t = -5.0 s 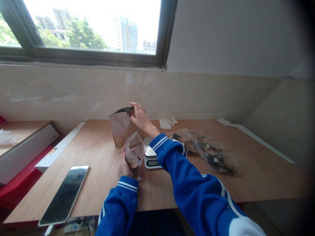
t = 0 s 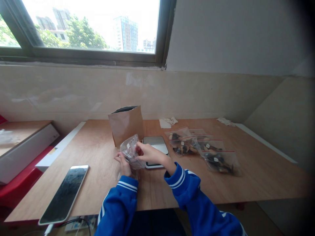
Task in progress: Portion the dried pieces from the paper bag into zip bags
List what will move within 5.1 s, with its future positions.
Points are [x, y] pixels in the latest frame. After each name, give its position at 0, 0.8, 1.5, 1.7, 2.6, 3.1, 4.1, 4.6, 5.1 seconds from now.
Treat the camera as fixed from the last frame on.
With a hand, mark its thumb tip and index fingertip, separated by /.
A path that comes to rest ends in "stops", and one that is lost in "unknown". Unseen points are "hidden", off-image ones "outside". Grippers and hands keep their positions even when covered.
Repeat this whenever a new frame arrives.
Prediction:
clear zip bag with red seal: [130, 150] [133, 152] [133, 152] [133, 152] [136, 153] [133, 153] [132, 153] [135, 154] [137, 156]
dark dried strip: [139, 151] [134, 99] hidden hidden hidden hidden hidden hidden hidden
left hand: [120, 152]/[121, 156] [121, 152]/[123, 154] [121, 152]/[123, 152] [121, 152]/[123, 150] [125, 150]/[127, 146] [122, 151]/[125, 147] [120, 152]/[123, 148] [121, 152]/[123, 146] [125, 154]/[127, 147]
right hand: [135, 159]/[135, 154] [132, 98]/[131, 97] [132, 110]/[127, 108] [138, 113]/[133, 113] unknown

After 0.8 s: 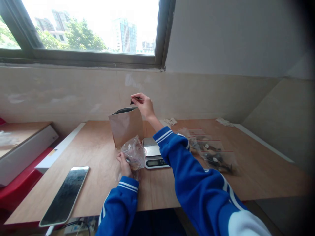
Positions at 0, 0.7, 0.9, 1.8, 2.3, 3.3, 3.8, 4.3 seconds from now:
left hand: [122, 153]/[123, 154] [121, 153]/[123, 153] [121, 152]/[123, 151] [125, 151]/[128, 147] [122, 152]/[125, 148] [121, 153]/[124, 149] [122, 153]/[123, 147] [125, 155]/[127, 148]
right hand: [132, 100]/[132, 99] [132, 111]/[127, 109] [139, 114]/[133, 114] unknown

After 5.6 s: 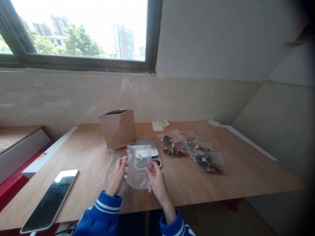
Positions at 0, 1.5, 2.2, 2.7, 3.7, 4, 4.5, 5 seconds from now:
clear zip bag with red seal: [139, 167] [115, 165] stops
clear zip bag with red seal and white label: [172, 147] [160, 177] [151, 176] [153, 178] [154, 169] [144, 163] [132, 156] [128, 156]
bunch of brown dried pieces: hidden hidden hidden hidden [152, 162] [142, 159] [130, 156] [131, 159]
left hand: [127, 158]/[128, 160] [152, 165]/[154, 171] [148, 166]/[148, 177] [152, 170]/[154, 178] [147, 168]/[154, 167] [132, 159]/[144, 156] [125, 153]/[132, 151] unknown
right hand: [144, 167]/[145, 165] [165, 172]/[161, 173] [169, 171]/[162, 176] [154, 172]/[153, 180] [176, 169]/[170, 168] [164, 166]/[159, 165] [135, 150]/[130, 148] [125, 162]/[125, 152]

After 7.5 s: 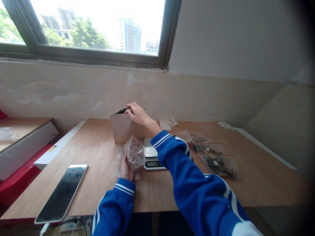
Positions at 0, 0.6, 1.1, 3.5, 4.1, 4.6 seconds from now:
small dark brown dried pieces: hidden hidden hidden hidden [134, 106] [128, 111]
left hand: [129, 154]/[134, 149] [130, 154]/[134, 149] [130, 154]/[135, 150] [123, 153]/[132, 149] [121, 155]/[129, 148] [121, 154]/[132, 148]
right hand: [128, 110]/[126, 108] [135, 110]/[130, 109] [136, 110]/[130, 109] [130, 160]/[131, 159] [134, 108]/[134, 107] [127, 112]/[125, 109]

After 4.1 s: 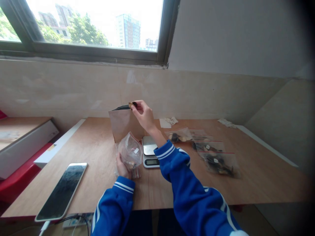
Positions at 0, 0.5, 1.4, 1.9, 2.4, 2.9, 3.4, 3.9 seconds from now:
small dark brown dried pieces: [133, 104] [127, 109] hidden hidden hidden hidden hidden hidden
curled brown dried piece: hidden hidden hidden hidden hidden [135, 108] [129, 105] [130, 109]
right hand: [132, 106]/[133, 105] [126, 110]/[124, 107] [133, 163]/[135, 166] [134, 163]/[135, 165] [137, 160]/[138, 160] [136, 110]/[139, 108] [130, 104]/[132, 105] [132, 110]/[130, 110]

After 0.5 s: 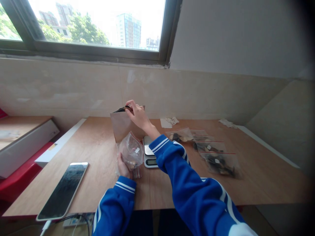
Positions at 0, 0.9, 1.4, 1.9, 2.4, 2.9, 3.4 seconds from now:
curled brown dried piece: hidden hidden hidden hidden [137, 108] [131, 104] [132, 109]
right hand: [127, 109]/[125, 106] [134, 162]/[136, 165] [136, 163]/[136, 165] [138, 159]/[139, 160] [138, 109]/[140, 108] [131, 103]/[134, 104] [134, 109]/[131, 110]

